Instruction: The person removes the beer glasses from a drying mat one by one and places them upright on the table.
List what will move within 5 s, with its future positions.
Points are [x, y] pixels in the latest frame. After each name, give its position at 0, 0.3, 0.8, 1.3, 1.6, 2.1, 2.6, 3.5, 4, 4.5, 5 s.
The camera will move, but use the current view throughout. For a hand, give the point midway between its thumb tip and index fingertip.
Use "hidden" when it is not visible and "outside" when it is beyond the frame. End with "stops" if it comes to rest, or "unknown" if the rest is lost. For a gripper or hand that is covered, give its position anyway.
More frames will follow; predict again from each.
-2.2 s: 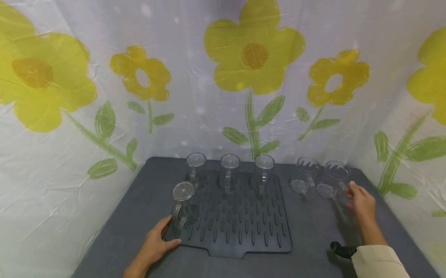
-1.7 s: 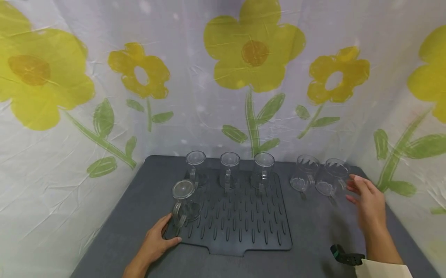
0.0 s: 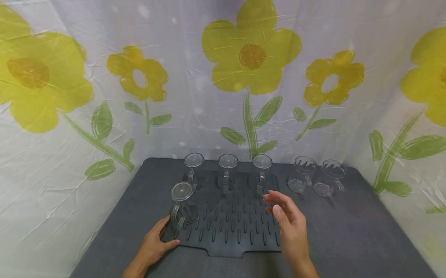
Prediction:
clear glass beer mug: [184, 204] [184, 204] [184, 204] [184, 204] [184, 204] [184, 204] [184, 202] [184, 202] [186, 200] [207, 196] [236, 198]
right hand: [268, 198] [250, 198] [220, 206] [196, 211] [185, 214] [174, 215] [170, 216] [170, 219] [176, 218] [197, 216] [225, 220]

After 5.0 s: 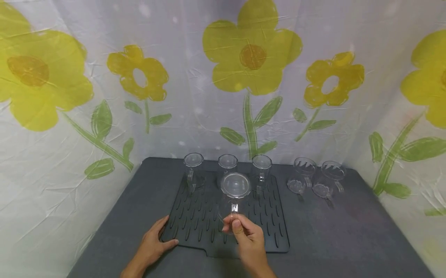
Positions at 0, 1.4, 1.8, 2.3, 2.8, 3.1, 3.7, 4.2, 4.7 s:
clear glass beer mug: [235, 198] [251, 206] [253, 208] [251, 210] [249, 211] [249, 212] [247, 209] stops
left hand: [170, 227] [172, 214] [182, 206] [207, 201] [220, 204] [224, 206] [222, 206] [226, 212] [229, 215]
right hand: [224, 220] [239, 233] [238, 235] [234, 237] [233, 239] [234, 240] [257, 227] [263, 221] [251, 219]

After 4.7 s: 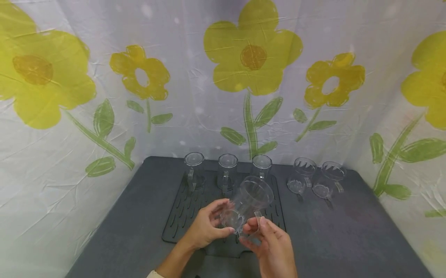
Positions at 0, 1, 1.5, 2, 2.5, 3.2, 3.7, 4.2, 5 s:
clear glass beer mug: [247, 205] [264, 194] [291, 190] [305, 189] [322, 184] [359, 169] [376, 165] [370, 174] [359, 185]
left hand: [228, 214] [216, 208] [193, 208] [175, 213] [173, 225] unknown
right hand: [250, 218] [263, 217] [289, 211] [303, 210] [323, 205] [364, 187] [382, 179] [375, 185] [364, 197]

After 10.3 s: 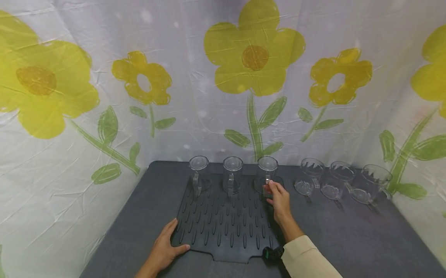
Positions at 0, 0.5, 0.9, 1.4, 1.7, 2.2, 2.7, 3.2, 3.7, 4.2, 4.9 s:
clear glass beer mug: [266, 175] [266, 175] [267, 175] [269, 176] [273, 176] [281, 177] [292, 192] [296, 201] [294, 200] [296, 203] [296, 209]
right hand: [264, 182] [260, 182] [260, 183] [262, 185] [266, 186] [276, 189] [287, 207] [291, 219] [291, 225] [288, 229] [277, 234]

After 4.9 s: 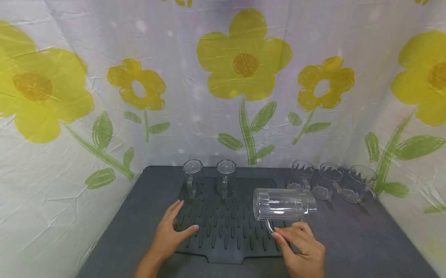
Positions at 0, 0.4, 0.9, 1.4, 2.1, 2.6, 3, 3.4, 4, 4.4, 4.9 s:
clear glass beer mug: [284, 205] [280, 209] [271, 213] [266, 214] [262, 211] [261, 207] [257, 205] [254, 207] [252, 209] [260, 206] [280, 200]
left hand: [187, 210] [210, 204] [234, 204] [239, 208] [235, 208] [236, 211] [237, 215] [237, 216] [237, 218] [235, 216] [212, 213]
right hand: [267, 231] [265, 235] [255, 241] [252, 241] [275, 229] [275, 224] [274, 218] [266, 222] [253, 231] [257, 229] [276, 223]

